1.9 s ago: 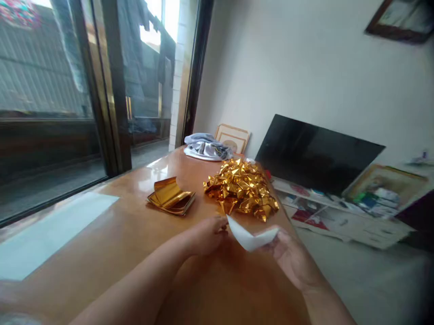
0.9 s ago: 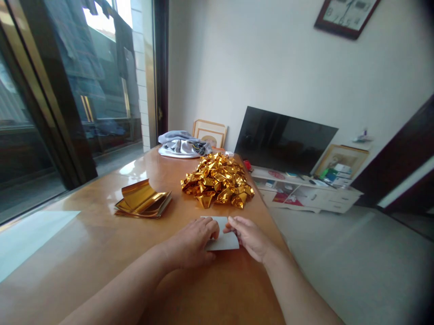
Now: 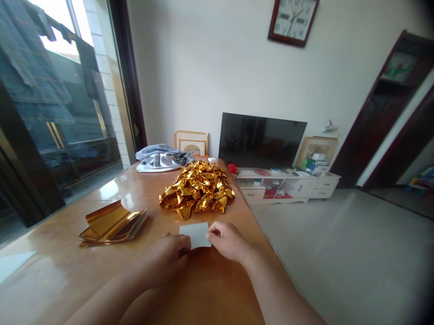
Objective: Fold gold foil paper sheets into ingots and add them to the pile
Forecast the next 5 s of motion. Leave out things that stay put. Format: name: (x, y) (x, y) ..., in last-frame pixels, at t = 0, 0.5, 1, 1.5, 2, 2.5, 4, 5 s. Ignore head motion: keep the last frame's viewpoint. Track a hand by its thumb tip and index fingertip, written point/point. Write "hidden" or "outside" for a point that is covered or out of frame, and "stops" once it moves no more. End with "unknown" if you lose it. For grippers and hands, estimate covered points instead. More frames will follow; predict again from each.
left hand: (182, 257)/(185, 261) (183, 265)/(187, 264) (187, 265)/(187, 266) (186, 268)/(186, 264) (183, 264)/(181, 262) (179, 266)/(178, 264) (184, 255)/(174, 261) (179, 258)/(176, 262)
right hand: (209, 236)/(210, 239) (212, 241)/(210, 242) (209, 245)/(209, 245) (206, 268)/(208, 260) (207, 262)/(206, 260) (207, 258)/(209, 262) (205, 249)/(212, 254) (206, 249)/(213, 256)

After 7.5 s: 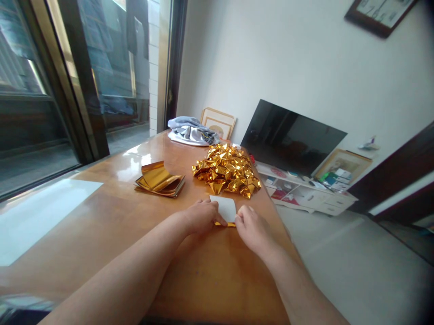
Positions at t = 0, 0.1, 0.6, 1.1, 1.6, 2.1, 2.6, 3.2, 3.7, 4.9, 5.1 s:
left hand: (216, 222)/(228, 226) (215, 222)/(229, 226) (217, 224)/(228, 226) (218, 223)/(228, 226) (212, 223)/(220, 224) (212, 223)/(220, 224) (211, 223)/(219, 222) (207, 223)/(218, 220) (211, 222)/(219, 221) (208, 220)/(218, 220) (215, 198)/(215, 199)
right hand: (238, 216)/(241, 220) (235, 221)/(237, 221) (246, 222)/(247, 223) (236, 234)/(230, 233) (235, 237)/(226, 230) (229, 234)/(225, 235) (226, 237)/(219, 233) (223, 236)/(214, 231) (224, 236)/(214, 230) (235, 225)/(236, 227) (237, 220)/(240, 223)

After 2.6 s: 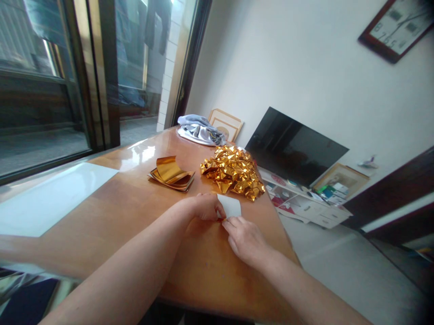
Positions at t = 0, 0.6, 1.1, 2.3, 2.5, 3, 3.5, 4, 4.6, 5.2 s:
gold foil sheet with white backing: (229, 208) (229, 208) (230, 207) (230, 209) (236, 206) (239, 199) (240, 199) (238, 208) (235, 211) (235, 211)
left hand: (218, 220)/(225, 220) (214, 219)/(225, 218) (218, 219)/(225, 219) (216, 217)/(224, 218) (224, 196)/(223, 197) (240, 206)/(242, 203) (235, 209)/(236, 208) (224, 216)/(226, 219) (226, 214)/(227, 215) (224, 215)/(224, 216)
right hand: (232, 234)/(225, 230) (230, 233)/(220, 227) (230, 233)/(221, 226) (240, 225)/(241, 226) (243, 219)/(246, 223) (243, 215)/(244, 218) (247, 214)/(247, 202) (244, 223)/(243, 224) stops

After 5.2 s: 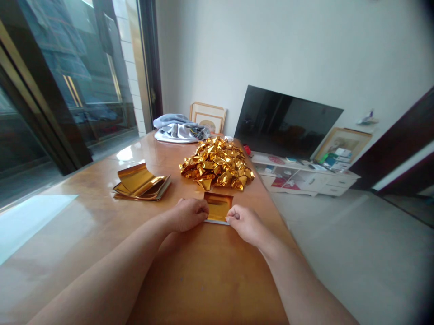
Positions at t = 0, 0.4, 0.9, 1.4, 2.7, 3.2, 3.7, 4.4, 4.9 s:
left hand: (205, 216)/(206, 217) (206, 216)/(207, 217) (204, 217)/(208, 215) (204, 216)/(212, 221) (211, 223)/(218, 224) unknown
right hand: (228, 218)/(229, 221) (228, 219)/(231, 218) (229, 221)/(231, 219) (229, 221)/(229, 220) (224, 255)/(230, 223) unknown

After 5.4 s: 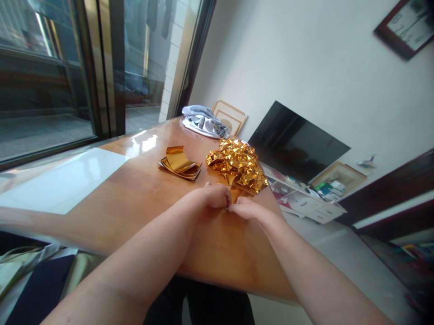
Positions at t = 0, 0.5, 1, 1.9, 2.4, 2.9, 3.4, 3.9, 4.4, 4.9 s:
gold foil sheet with white backing: (237, 195) (239, 194) (239, 196) (242, 200) (240, 200) (250, 195) (248, 188) (250, 199) (246, 203) (243, 206)
left hand: (223, 207)/(228, 209) (227, 206)/(230, 209) (228, 205)/(228, 208) (227, 205)/(227, 205) (226, 204)/(228, 206) (238, 187)/(231, 188) (245, 192)/(243, 190) (238, 200)/(241, 200) (239, 207)/(238, 209) (232, 212)/(233, 214)
right hand: (228, 209)/(228, 210) (228, 212)/(232, 213) (230, 211)/(233, 210) (253, 223)/(260, 222) (247, 214)/(248, 213) (253, 209)/(253, 208) (249, 198)/(248, 200) (271, 192)/(260, 194) (252, 209)/(252, 202) (246, 218)/(243, 219)

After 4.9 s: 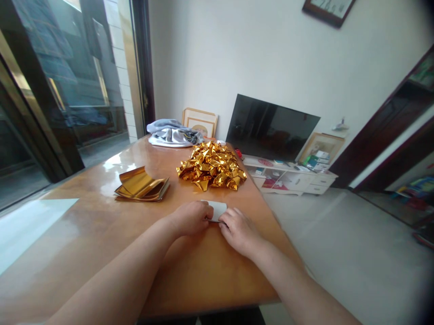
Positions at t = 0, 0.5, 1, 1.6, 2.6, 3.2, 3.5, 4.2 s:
left hand: (207, 222)/(209, 224) (204, 216)/(205, 215) (204, 212)/(203, 214) (203, 214)/(203, 215) (202, 215)/(204, 214) stops
right hand: (223, 224)/(221, 225) (224, 215)/(225, 217) (223, 214)/(225, 217) (224, 216)/(225, 218) (226, 216)/(227, 219) (225, 216)/(228, 220) stops

